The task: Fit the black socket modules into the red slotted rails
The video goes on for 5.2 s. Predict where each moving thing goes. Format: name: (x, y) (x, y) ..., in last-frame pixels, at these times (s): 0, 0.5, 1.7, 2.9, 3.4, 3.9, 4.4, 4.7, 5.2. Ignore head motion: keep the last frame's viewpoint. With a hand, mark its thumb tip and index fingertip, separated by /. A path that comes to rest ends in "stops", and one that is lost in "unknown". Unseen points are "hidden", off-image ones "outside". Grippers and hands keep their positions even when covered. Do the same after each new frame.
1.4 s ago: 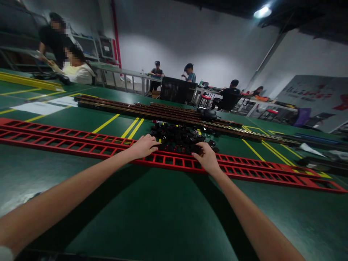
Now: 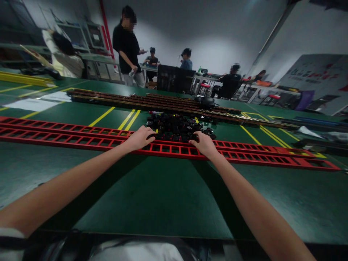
black socket module: hidden hidden hidden hidden (141, 120) (128, 127) (122, 130) (123, 128) (125, 132)
left hand: (155, 137)/(156, 134) (155, 137)/(156, 134) (142, 135)/(147, 128) (146, 130)/(148, 129) (143, 127)/(145, 120) (130, 132)/(133, 122) (132, 132)/(129, 127) (132, 131)/(131, 122) (135, 134)/(132, 128)
right hand: (189, 141)/(192, 134) (191, 140)/(191, 134) (169, 139)/(165, 133) (174, 146)/(170, 144) stops

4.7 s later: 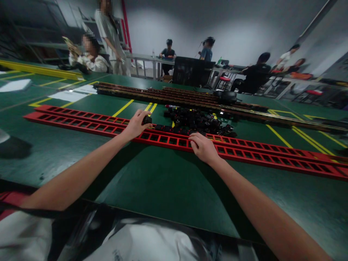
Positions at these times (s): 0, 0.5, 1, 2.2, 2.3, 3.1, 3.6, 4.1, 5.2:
black socket module: (147, 120) (148, 124) (150, 124) stops
black socket module: hidden hidden hidden hidden hidden (201, 120) (201, 138) (204, 143) (202, 140)
left hand: (151, 124)/(151, 115) (153, 127)/(151, 121) (153, 126)/(153, 121) (154, 127)/(153, 124) (154, 127)/(154, 124) (155, 131)/(158, 124) (158, 135)/(160, 136) (159, 135)/(159, 137) unknown
right hand: (192, 141)/(187, 141) (192, 141)/(187, 141) (191, 141)/(187, 141) (213, 131)/(208, 131) (216, 129)/(212, 129) (196, 123)/(198, 119) (200, 144)/(199, 133) (198, 142)/(198, 137) (201, 142)/(198, 136)

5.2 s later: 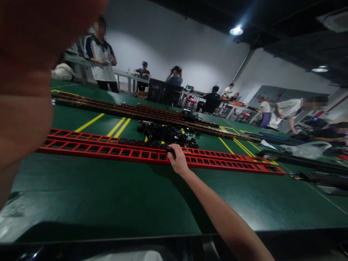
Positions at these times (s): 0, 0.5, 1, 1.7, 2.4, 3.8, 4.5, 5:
black socket module: (171, 152) (166, 151) (171, 149) (165, 154) (164, 155) stops
right hand: (169, 153)/(167, 147) (169, 153)/(166, 147) (169, 153)/(169, 143) (161, 156)/(163, 150) (159, 158)/(162, 151) (171, 148)/(171, 146) (183, 147)/(183, 140) (182, 146)/(186, 139)

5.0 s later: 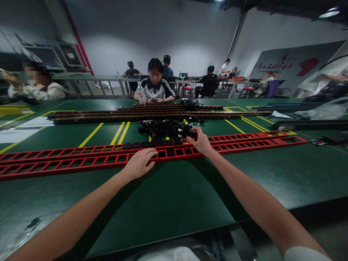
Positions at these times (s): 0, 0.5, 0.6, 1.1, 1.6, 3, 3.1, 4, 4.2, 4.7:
black socket module: (192, 135) (192, 137) (192, 136) (192, 136) (190, 135) (189, 136) (189, 136) (185, 140) stops
right hand: (188, 137)/(191, 130) (188, 137)/(187, 136) (188, 138)/(188, 134) (189, 136)/(189, 134) (194, 135)/(186, 129) (189, 137)/(186, 137) (188, 137)/(185, 138) (186, 142)/(182, 138) (187, 142)/(182, 138) (186, 143)/(184, 144)

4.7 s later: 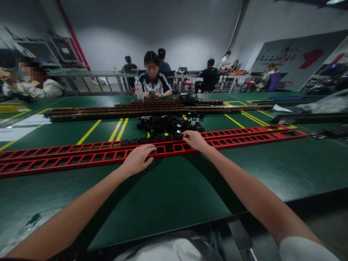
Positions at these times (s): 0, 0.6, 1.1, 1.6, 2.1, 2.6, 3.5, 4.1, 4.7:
right hand: (184, 138)/(183, 140) (184, 137)/(183, 141) (181, 135)/(180, 130) (183, 134)/(183, 131) (190, 128)/(186, 125) (189, 132)/(186, 131) (191, 130)/(188, 124) (194, 128)/(194, 126) (189, 137)/(184, 129)

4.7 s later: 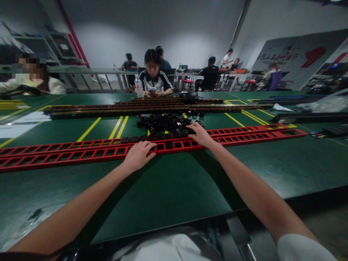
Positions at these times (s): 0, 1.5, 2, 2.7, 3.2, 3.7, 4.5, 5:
right hand: (189, 135)/(184, 127) (192, 136)/(186, 132) stops

